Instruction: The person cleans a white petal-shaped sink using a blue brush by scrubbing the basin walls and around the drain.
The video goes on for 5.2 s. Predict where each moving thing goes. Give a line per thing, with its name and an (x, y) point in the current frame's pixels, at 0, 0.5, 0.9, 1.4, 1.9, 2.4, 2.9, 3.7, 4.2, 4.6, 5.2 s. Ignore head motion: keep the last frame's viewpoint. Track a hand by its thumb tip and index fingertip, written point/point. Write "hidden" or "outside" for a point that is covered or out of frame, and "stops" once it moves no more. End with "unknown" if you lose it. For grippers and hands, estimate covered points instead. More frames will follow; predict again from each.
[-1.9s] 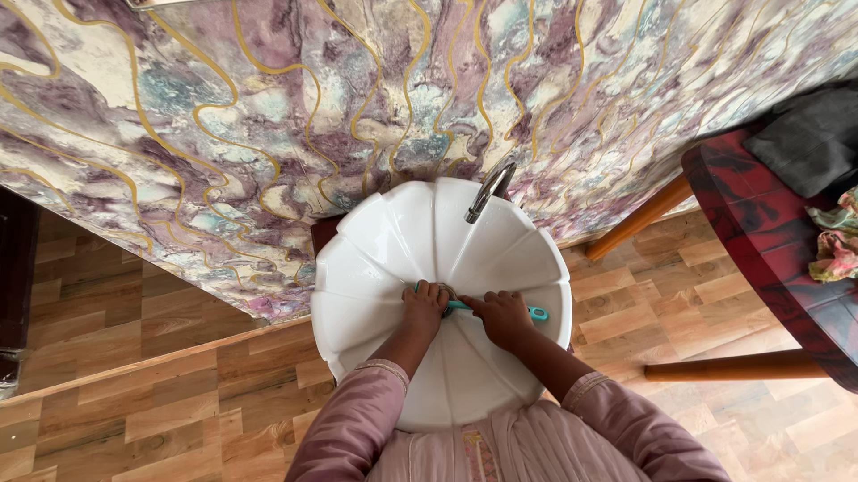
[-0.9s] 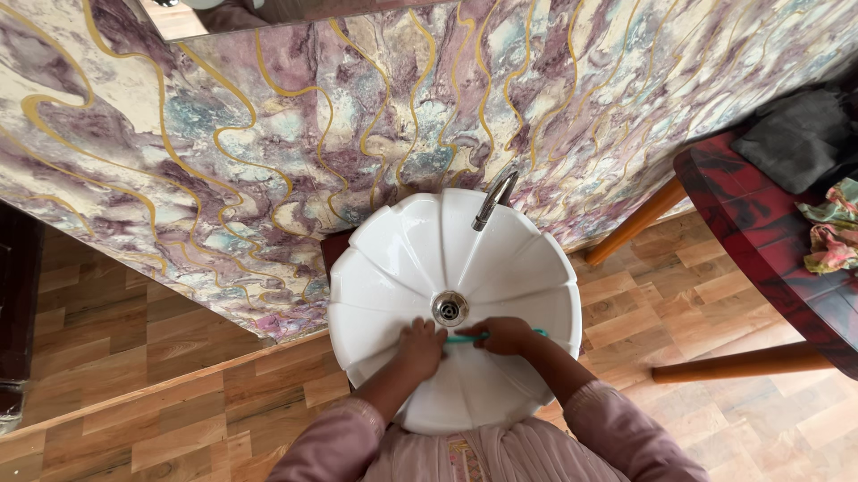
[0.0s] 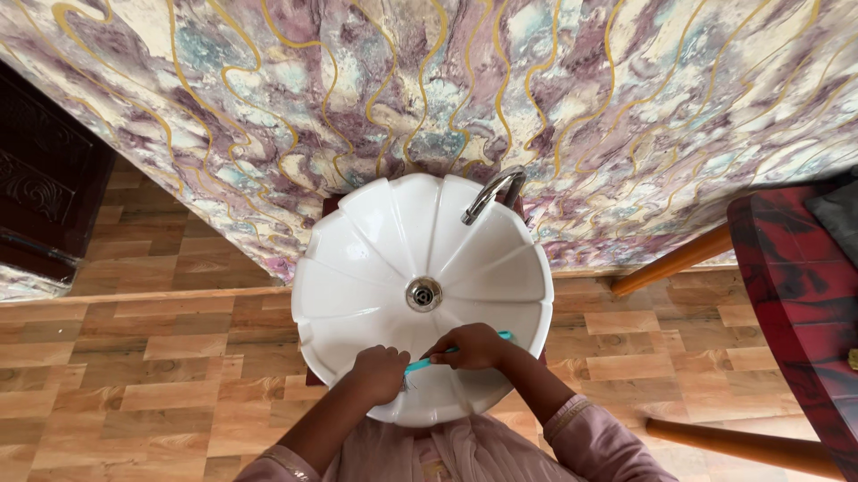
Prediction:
teal scrub brush: (440, 356) (428, 349) (450, 279) (415, 305) (393, 321) (405, 310) (425, 292) (383, 287) (383, 280) (381, 264) (446, 226)
left hand: (402, 387)/(400, 365) (367, 342)/(375, 332) (365, 286)/(354, 247) (373, 285)/(355, 252) (385, 292)/(355, 250) (389, 290)/(363, 243) (396, 298)/(368, 248) (384, 286)/(351, 240) (385, 285)/(343, 244) (384, 290)/(343, 253) (387, 288)/(344, 251)
right hand: (433, 357)/(428, 352) (438, 367)/(437, 354) (441, 312)/(457, 305) (411, 328)/(430, 321) (389, 344)/(407, 340) (409, 329)/(424, 322) (430, 315)/(448, 312) (390, 309)/(402, 300) (397, 299)/(408, 294) (391, 283)/(405, 289) (441, 242)/(457, 250)

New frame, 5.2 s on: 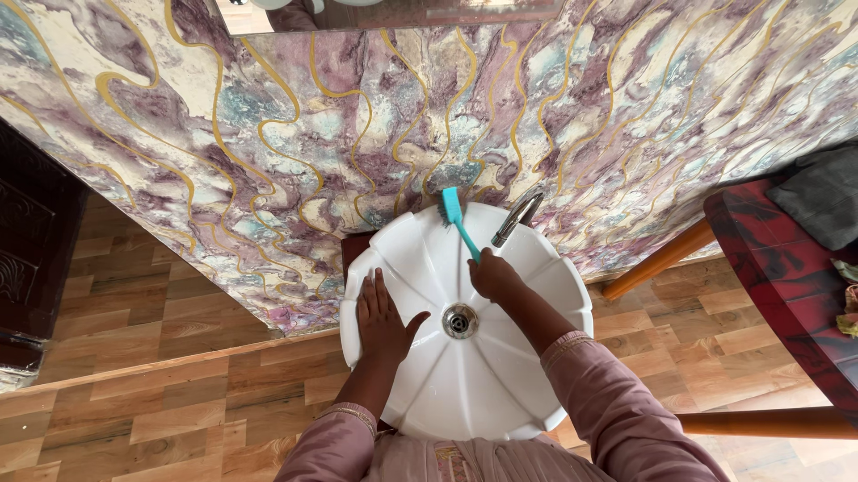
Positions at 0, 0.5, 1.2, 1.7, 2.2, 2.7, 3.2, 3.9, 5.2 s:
teal scrub brush: (471, 245) (448, 242) (445, 227) (412, 221) (442, 261) (440, 268) (437, 272) (438, 232) (471, 232)
left hand: (426, 311)/(378, 282) (425, 311)/(377, 281) (426, 314)/(380, 282) (414, 301)/(379, 274) (409, 238)/(399, 228) (415, 237)/(402, 231) stops
right hand: (469, 260)/(483, 266) (462, 268)/(468, 259) (446, 244)/(459, 242) (424, 249)/(433, 219) (448, 287)/(449, 257) (439, 294)/(444, 264) (438, 296)/(445, 269) (440, 258)/(442, 233) (468, 256)/(476, 241)

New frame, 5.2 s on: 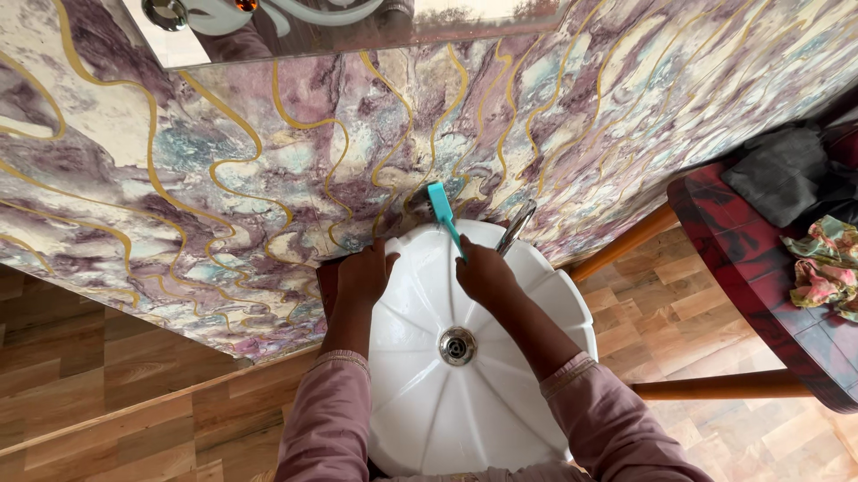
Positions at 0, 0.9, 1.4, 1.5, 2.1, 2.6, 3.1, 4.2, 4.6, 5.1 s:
teal scrub brush: (457, 240) (459, 241) (454, 247) (458, 274) (432, 278) (457, 322) (431, 270) (408, 325) (380, 301) (390, 307)
left hand: (397, 255)/(377, 249) (396, 253)/(376, 248) (396, 252)/(375, 248) (396, 250)/(376, 246) (391, 246)/(372, 239) (371, 295)/(345, 285) (366, 321)/(326, 310) (365, 322)/(328, 317) stops
right hand: (459, 267)/(463, 248) (462, 265)/(467, 239) (457, 275)/(466, 249) (456, 299)/(466, 267) (440, 304)/(440, 270) (471, 354)/(467, 319) (440, 300)/(438, 269) (427, 348)/(413, 316) (403, 327)/(389, 294) (405, 328)/(391, 297)

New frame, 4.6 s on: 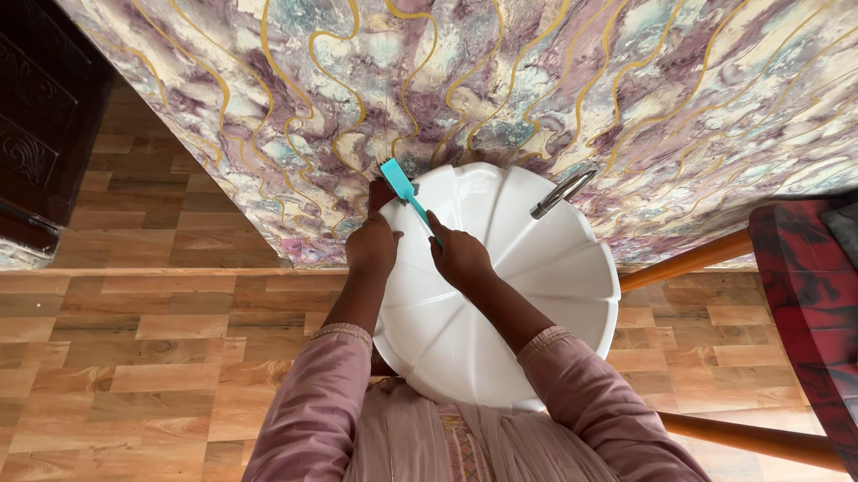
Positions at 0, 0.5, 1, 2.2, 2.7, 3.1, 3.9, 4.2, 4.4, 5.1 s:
teal scrub brush: (422, 216) (429, 222) (444, 252) (446, 319) (460, 309) (453, 308) (422, 317) (438, 325) (473, 327) (466, 356)
left hand: (401, 235)/(372, 220) (401, 236)/(375, 224) (401, 231)/(376, 219) (372, 278)/(367, 277) (374, 279)/(368, 276) (371, 278)/(366, 274) (363, 280)/(368, 274) (361, 280)/(367, 275) (358, 276)/(364, 271) (369, 270)/(359, 271)
right hand: (433, 245)/(432, 214) (436, 244)/(433, 215) (447, 274)/(446, 245) (459, 337)/(452, 308) (460, 340)/(452, 308) (459, 322)/(458, 298) (430, 335)/(426, 300) (449, 334)/(446, 302) (472, 357)/(461, 328) (480, 374)/(459, 347)

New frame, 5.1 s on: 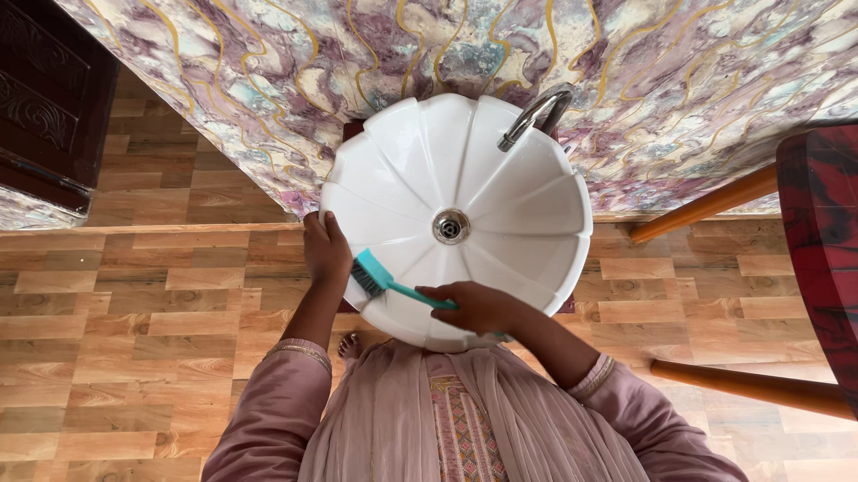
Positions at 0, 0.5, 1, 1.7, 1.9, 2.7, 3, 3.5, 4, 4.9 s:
teal scrub brush: (426, 299) (487, 267) (502, 263) (485, 312) (485, 289) (461, 296) (496, 212) (487, 336) (469, 339) (488, 247)
right hand: (438, 317)/(422, 289) (492, 279)/(478, 255) (501, 285)/(493, 262) (495, 329)/(484, 305) (483, 304)/(474, 277) (488, 305)/(466, 289) (508, 239)/(497, 214) (515, 336)/(483, 319) (501, 346)/(470, 326) (507, 261)/(492, 236)

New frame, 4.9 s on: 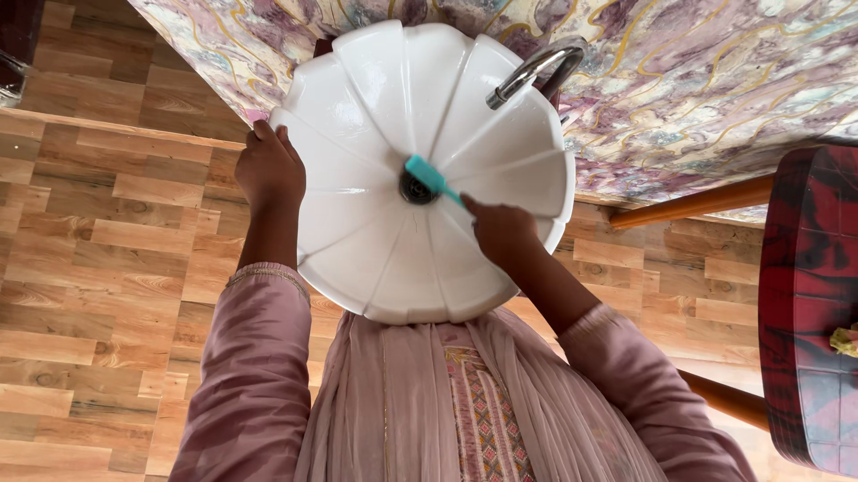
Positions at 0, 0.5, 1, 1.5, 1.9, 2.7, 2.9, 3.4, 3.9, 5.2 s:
teal scrub brush: (463, 202) (422, 221) (447, 186) (447, 186) (447, 186) (503, 138) (447, 181) (443, 238) (437, 239) (428, 202)
left hand: (284, 131)/(266, 136) (283, 130)/(264, 131) (289, 122)/(270, 130) (297, 122)/(280, 131) (295, 121)/(279, 132) (288, 125)/(270, 132) (288, 126)/(269, 130) (390, 209)/(390, 158) (407, 189)/(416, 140) (452, 206)/(455, 198)
right hand: (479, 222)/(469, 191) (431, 244)/(416, 205) (589, 104)/(607, 90) (557, 112)/(562, 103) (535, 151)/(534, 135) (506, 166)/(518, 129) (452, 198)/(460, 166) (445, 256)/(444, 227) (432, 254)/(434, 218) (539, 232)/(577, 202)

